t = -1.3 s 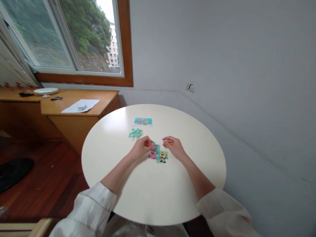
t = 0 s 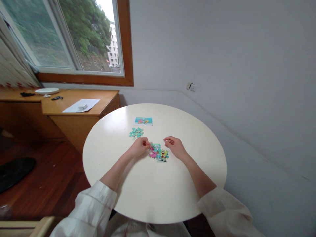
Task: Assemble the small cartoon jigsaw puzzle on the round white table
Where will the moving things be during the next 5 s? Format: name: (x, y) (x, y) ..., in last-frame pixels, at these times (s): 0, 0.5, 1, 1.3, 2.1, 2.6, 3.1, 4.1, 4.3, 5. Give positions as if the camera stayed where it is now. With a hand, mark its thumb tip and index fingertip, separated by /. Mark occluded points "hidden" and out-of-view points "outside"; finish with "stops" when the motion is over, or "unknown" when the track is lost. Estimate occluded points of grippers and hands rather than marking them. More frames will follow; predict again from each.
right hand: (164, 142)/(164, 141) (164, 142)/(163, 142) (164, 142)/(163, 142) (164, 142)/(163, 142) (164, 143)/(163, 142) (164, 143)/(163, 142) (164, 143)/(163, 142) (175, 135)/(173, 134) (180, 135)/(178, 133) (170, 144)/(171, 138)

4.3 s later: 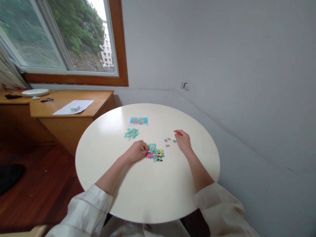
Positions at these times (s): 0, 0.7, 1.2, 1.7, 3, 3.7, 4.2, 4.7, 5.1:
yellow-green jigsaw piece: (169, 139) (169, 139) (169, 139) (170, 139) (169, 139) (163, 138) (153, 146) stops
left hand: (145, 151)/(148, 152) (149, 148)/(150, 146) (151, 158)/(154, 148) (146, 145)/(149, 144) (142, 143)/(146, 143) (145, 144)/(148, 143) (149, 148)/(151, 149) stops
right hand: (176, 134)/(173, 132) (166, 144)/(167, 138) (174, 137)/(170, 137) (170, 140)/(168, 138) (170, 140)/(170, 139) (163, 139)/(164, 138) (154, 146)/(155, 144) stops

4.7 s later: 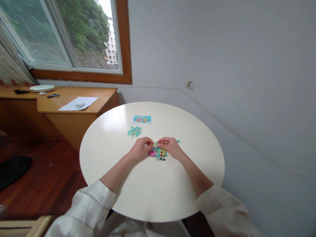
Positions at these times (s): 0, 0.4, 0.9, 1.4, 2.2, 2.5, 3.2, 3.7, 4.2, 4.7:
yellow-green jigsaw piece: (156, 144) (155, 144) (155, 143) (152, 138) (149, 137) (154, 142) (155, 144) stops
left hand: (151, 145)/(153, 146) (151, 145)/(153, 146) (151, 143)/(152, 144) (151, 140)/(150, 140) (149, 138)/(147, 139) (155, 142)/(152, 143) (155, 144)/(152, 147) (156, 144)/(152, 149) (155, 145)/(153, 148) (153, 147)/(152, 148)
right hand: (156, 146)/(158, 143) (157, 145)/(157, 143) (160, 143)/(159, 142) (162, 143)/(160, 142) (161, 143)/(159, 142) (157, 145)/(156, 142) stops

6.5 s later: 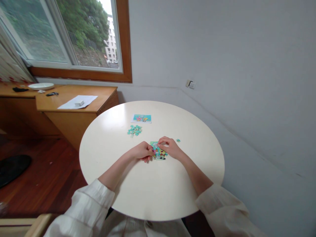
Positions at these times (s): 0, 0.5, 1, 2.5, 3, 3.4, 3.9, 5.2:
left hand: (156, 155)/(150, 158) (154, 156)/(150, 158) (153, 155)/(151, 158) (154, 154)/(150, 154) (157, 150)/(148, 151) (157, 154)/(149, 153) (155, 155)/(149, 154) (153, 146)/(147, 148)
right hand: (158, 145)/(157, 146) (158, 145)/(157, 146) (157, 147)/(156, 147) (157, 147)/(156, 147) (158, 145)/(158, 146) (158, 145)/(158, 145) (158, 145)/(158, 145) (178, 132)/(178, 133)

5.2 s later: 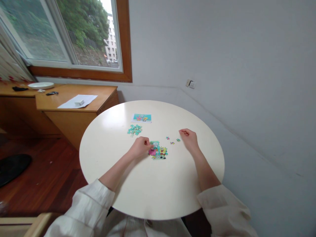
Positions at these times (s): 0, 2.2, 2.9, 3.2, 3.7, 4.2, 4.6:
left hand: (154, 146)/(147, 148) (148, 137)/(142, 141) stops
right hand: (179, 132)/(178, 133) (184, 132)/(183, 133) (183, 132)/(183, 130) (183, 133)/(181, 132) (182, 134)/(180, 133) (175, 133)/(177, 133) (170, 142)/(172, 141)

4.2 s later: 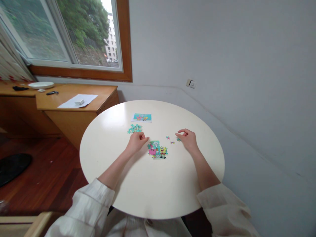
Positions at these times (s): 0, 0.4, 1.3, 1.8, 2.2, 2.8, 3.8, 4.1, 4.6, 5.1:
pink multicolored jigsaw piece: (172, 142) (172, 142) (172, 141) (169, 135) (172, 130) (172, 132) (171, 132) (159, 139) (156, 142) (156, 142)
left hand: (148, 137)/(142, 141) (148, 137)/(142, 141) (150, 139)/(144, 143) (153, 142)/(146, 145) (152, 142)/(147, 145) (154, 141)/(148, 145) (153, 141)/(148, 144) (151, 139)/(149, 142) (154, 146)/(157, 142) (155, 147)/(158, 143)
right hand: (175, 133)/(177, 133) (170, 141)/(172, 141) (171, 142)/(172, 142) (169, 136)/(168, 135) (173, 133)/(173, 130) (174, 132)/(174, 130) (171, 130)/(170, 129) (157, 139)/(158, 139) (156, 142)/(157, 140) (156, 143)/(156, 140)

